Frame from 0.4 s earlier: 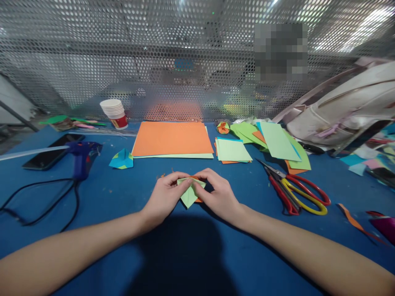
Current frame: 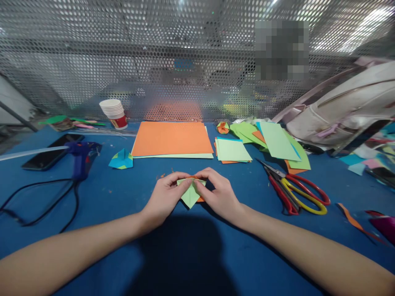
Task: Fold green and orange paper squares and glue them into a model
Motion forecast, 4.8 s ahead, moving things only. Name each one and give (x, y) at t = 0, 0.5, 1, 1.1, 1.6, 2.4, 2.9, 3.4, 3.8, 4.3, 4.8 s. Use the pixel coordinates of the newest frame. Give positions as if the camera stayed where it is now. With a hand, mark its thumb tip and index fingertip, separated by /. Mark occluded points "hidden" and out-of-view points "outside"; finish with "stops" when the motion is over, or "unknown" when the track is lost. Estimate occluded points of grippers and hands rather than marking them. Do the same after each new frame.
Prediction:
left hand: (194, 179)/(194, 181) (192, 179)/(192, 182) (192, 180)/(192, 182) (193, 180)/(192, 182) (194, 181)/(194, 184) (190, 181)/(193, 185) (190, 181)/(192, 184) (190, 183)/(188, 186) (190, 186)/(184, 190) (192, 184)/(187, 181) (194, 180)/(191, 186)

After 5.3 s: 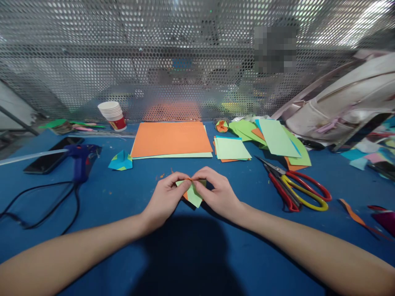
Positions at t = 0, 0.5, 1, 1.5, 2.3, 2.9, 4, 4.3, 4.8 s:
green and orange folded paper model: (193, 192) (192, 193) (193, 193) (193, 194) (193, 191) (194, 190) (196, 192) (192, 184) (192, 192)
left hand: (191, 180)/(193, 184) (191, 180)/(192, 184) (188, 181)/(193, 184) (191, 180)/(192, 184) (188, 183)/(186, 186) (191, 182)/(191, 184) (193, 185)/(188, 188) (188, 180)/(181, 186) (192, 180)/(194, 181)
right hand: (196, 181)/(192, 183) (198, 182)/(190, 185) (199, 184)/(192, 190) (195, 183)/(192, 182) (195, 183)/(193, 183) (197, 180)/(191, 180) (196, 184)/(189, 177) (197, 180)/(197, 175) (195, 181)/(194, 184)

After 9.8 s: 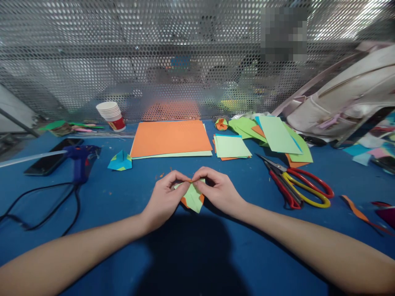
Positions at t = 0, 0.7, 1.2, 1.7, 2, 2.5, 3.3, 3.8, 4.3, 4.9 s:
green and orange folded paper model: (193, 196) (193, 196) (194, 198) (193, 197) (193, 196) (193, 198) (195, 197) (189, 180) (191, 183) (181, 175)
left hand: (189, 182)/(190, 184) (189, 184)/(190, 188) (192, 187)/(190, 185) (191, 186)/(189, 185) (192, 183)/(191, 185) (189, 183)/(189, 189) (189, 183)/(189, 189) (182, 175)/(179, 176) (189, 185)/(182, 183) (176, 175)/(172, 173)
right hand: (197, 182)/(193, 184) (196, 183)/(194, 186) (200, 183)/(194, 187) (195, 184)/(192, 188) (195, 183)/(193, 188) (195, 181)/(192, 189) (195, 182)/(193, 187) (195, 177)/(195, 179) (199, 176)/(198, 182) (204, 159)/(197, 169)

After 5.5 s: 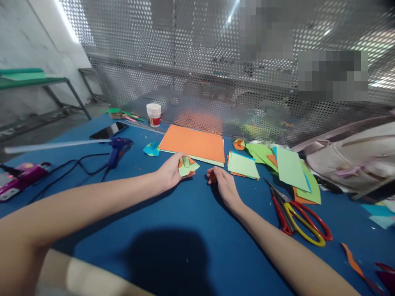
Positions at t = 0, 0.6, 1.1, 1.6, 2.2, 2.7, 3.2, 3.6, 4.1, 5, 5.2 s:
green and orange folded paper model: (188, 166) (238, 133) (146, 194) (80, 166) (70, 173) (75, 176) (86, 171) (85, 176) (82, 177) (88, 180) (88, 180)
blue hot glue gun: (118, 148) (118, 148) (118, 148) (118, 148) (118, 150) (131, 146) (134, 159) (135, 167) (130, 178) (121, 186) (122, 186)
left hand: (189, 158)/(191, 158) (235, 125)/(235, 128) (148, 183)/(151, 181) (80, 164)/(82, 158) (74, 165)/(75, 164) (79, 171)/(82, 165) (88, 169)/(92, 159) (89, 168)/(90, 167) (85, 166)/(85, 166) (89, 166)/(95, 169) (89, 166)/(95, 169)
right hand: (215, 166)/(208, 173) (211, 171)/(208, 176) (209, 172)/(206, 176) (141, 161)/(147, 155) (105, 154)/(124, 145) (124, 148)/(128, 144) (122, 166)/(127, 162) (117, 176)/(125, 172) (117, 186)/(120, 184) (116, 191)/(114, 192) (118, 192)/(115, 192)

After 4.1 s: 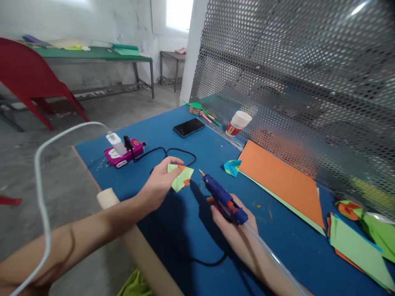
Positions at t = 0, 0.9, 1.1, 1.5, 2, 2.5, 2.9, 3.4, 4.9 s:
green and orange folded paper model: (180, 177) (188, 185) (188, 186) (189, 186) (189, 187) (189, 187) (190, 188) stops
blue hot glue gun: (223, 200) (213, 206) stops
left hand: (187, 168)/(183, 165) (193, 170)/(194, 175) (193, 170)/(195, 175) (193, 170)/(194, 176) (193, 171)/(194, 178) (193, 172)/(194, 179) (194, 172)/(194, 180) stops
right hand: (212, 206)/(210, 200) (211, 212)/(207, 211) (211, 212)/(208, 211) (211, 213)/(210, 213) (211, 213)/(211, 213) (213, 212)/(213, 215) (212, 213)/(213, 216) (214, 213)/(214, 217) (214, 213)/(216, 217)

